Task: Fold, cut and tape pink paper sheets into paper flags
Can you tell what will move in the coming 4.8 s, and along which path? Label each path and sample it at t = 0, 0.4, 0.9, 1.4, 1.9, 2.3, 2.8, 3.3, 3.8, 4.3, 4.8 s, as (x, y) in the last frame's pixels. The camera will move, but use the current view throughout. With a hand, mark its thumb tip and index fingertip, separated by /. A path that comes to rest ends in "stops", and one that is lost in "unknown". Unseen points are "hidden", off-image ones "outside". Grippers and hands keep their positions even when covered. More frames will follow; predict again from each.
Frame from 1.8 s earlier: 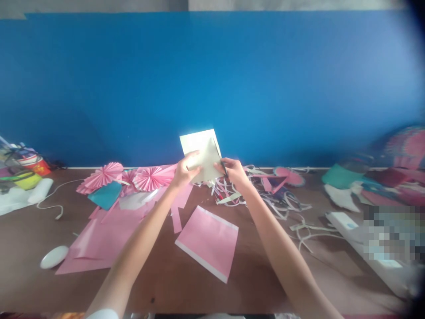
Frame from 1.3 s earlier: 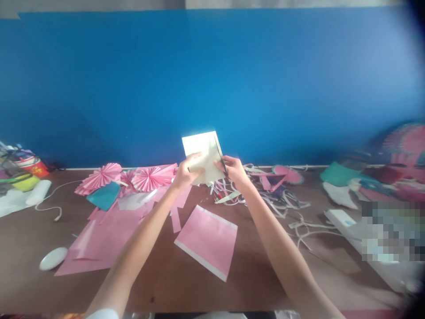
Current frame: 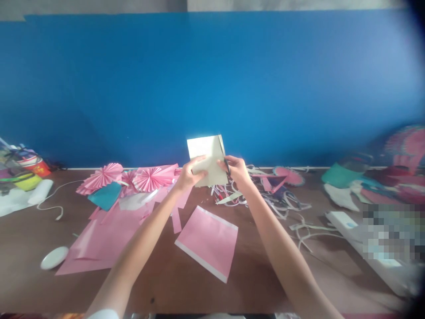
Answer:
pale yellow paper sheet: (207, 159) (209, 160) (177, 169) (170, 188) (154, 189) stops
scissors: (226, 163) (227, 164) (228, 171) (228, 180) hidden hidden hidden hidden hidden hidden hidden
pink paper sheet with taped edges: (208, 242) (208, 242) (208, 242) (208, 242) (208, 242) (202, 241) (200, 237) (199, 237) (199, 236) stops
left hand: (209, 172)/(207, 157) (209, 173)/(209, 158) (178, 173)/(180, 170) (180, 185)/(186, 175) (205, 201)/(206, 194) (202, 223)/(208, 208) (199, 217)/(204, 212) (195, 212)/(205, 209) (193, 211)/(206, 207) (195, 212)/(204, 209) (196, 216)/(201, 208)
right hand: (218, 164)/(217, 160) (219, 162)/(218, 161) (223, 175)/(228, 167) (226, 182)/(229, 176) (225, 178)/(222, 174) (196, 160)/(200, 147) (195, 160)/(197, 150) (195, 160)/(197, 150) (195, 163)/(196, 156) (197, 163)/(198, 155) (205, 168)/(202, 165)

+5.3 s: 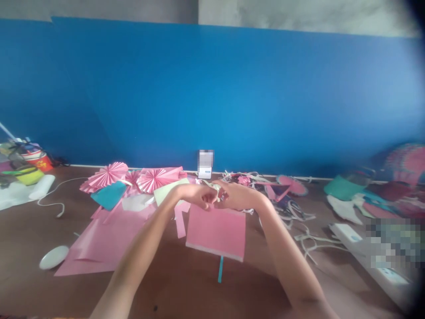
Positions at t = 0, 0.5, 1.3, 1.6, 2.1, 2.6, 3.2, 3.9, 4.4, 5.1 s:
pink paper sheet with taped edges: (216, 229) (228, 207) (214, 210) (213, 213) (212, 212) (211, 218) (207, 218) (204, 218) (207, 219) (215, 216)
left hand: (208, 210)/(210, 204) (206, 191)/(206, 188) (218, 177)/(215, 181) (219, 174)/(216, 179) (220, 173)/(217, 177) (221, 173)/(222, 177) stops
right hand: (216, 206)/(211, 183) (236, 195)/(229, 191) (225, 179)/(218, 178) (225, 177)/(220, 177) (225, 176)/(221, 174) (225, 177)/(223, 175) (225, 178)/(217, 174) stops

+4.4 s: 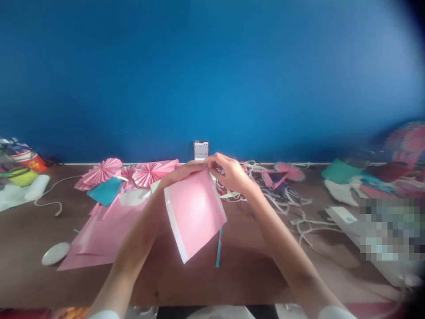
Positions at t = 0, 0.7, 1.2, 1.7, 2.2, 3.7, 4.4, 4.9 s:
pink paper sheet with taped edges: (196, 212) (205, 209) (200, 203) (201, 204) (203, 208) (210, 186) (209, 188) (207, 188)
right hand: (215, 169)/(204, 164) (215, 169)/(206, 164) (214, 167)/(207, 158) (214, 167)/(206, 158) (215, 169)/(206, 160) (220, 164)/(217, 163) stops

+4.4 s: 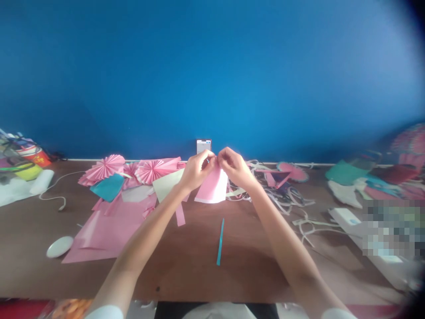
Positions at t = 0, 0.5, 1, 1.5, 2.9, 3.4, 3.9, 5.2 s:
pink paper sheet with taped edges: (212, 185) (210, 186) (212, 186) (219, 186) (200, 170) (202, 170) (210, 182) (223, 183)
left hand: (216, 160)/(215, 163) (218, 159)/(216, 164) (217, 155)/(218, 163) (219, 157)/(217, 163) (189, 144)/(189, 151) (198, 147)/(195, 155) (206, 153)/(204, 157) (214, 173)/(209, 164)
right hand: (220, 159)/(220, 163) (222, 159)/(221, 162) (224, 159)/(223, 161) (225, 161)/(224, 162) (244, 163)/(245, 167) (250, 153)/(251, 149) (224, 174)/(221, 172) (233, 155)/(232, 142)

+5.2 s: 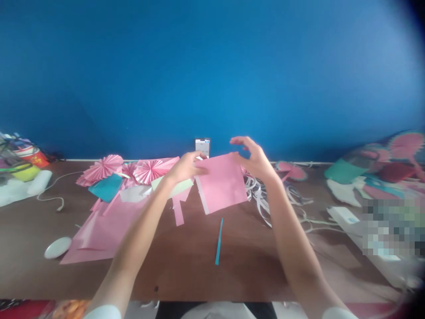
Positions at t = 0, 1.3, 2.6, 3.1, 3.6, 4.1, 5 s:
pink paper sheet with taped edges: (221, 182) (225, 180) (221, 186) (215, 189) (221, 176) (218, 184) (217, 183)
left hand: (212, 172)/(207, 163) (215, 157)/(216, 157) (214, 160)/(212, 162) (213, 159)/(211, 163) (213, 157)/(212, 158) (213, 159)/(210, 160) (210, 159)/(208, 162)
right hand: (231, 154)/(230, 141) (218, 161)/(214, 165) (216, 164)/(219, 172) (216, 164)/(215, 170) (220, 162)/(211, 160) (218, 163)/(209, 162) (220, 164)/(217, 169)

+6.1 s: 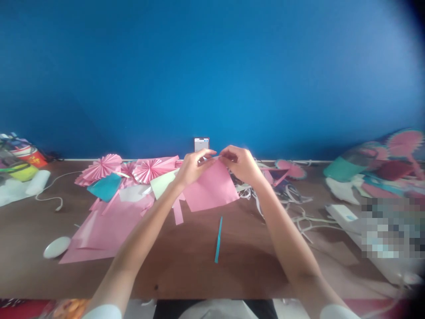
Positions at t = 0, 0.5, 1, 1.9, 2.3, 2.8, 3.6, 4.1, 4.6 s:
pink paper sheet with taped edges: (210, 186) (219, 168) (209, 171) (217, 179) (212, 186) (212, 188) (212, 188) (211, 191) (213, 193)
left hand: (216, 161)/(216, 157) (202, 156)/(198, 159) (210, 155)/(210, 158) (213, 156)/(212, 159) (212, 157)/(215, 159) (213, 159)/(216, 162) stops
right hand: (223, 157)/(220, 158) (243, 150)/(243, 150) (221, 155)/(218, 153) (220, 156)/(220, 160) (219, 157)/(215, 155) (220, 158)/(213, 154) (217, 159)/(212, 152) (218, 159)/(213, 153) (218, 160)/(211, 156)

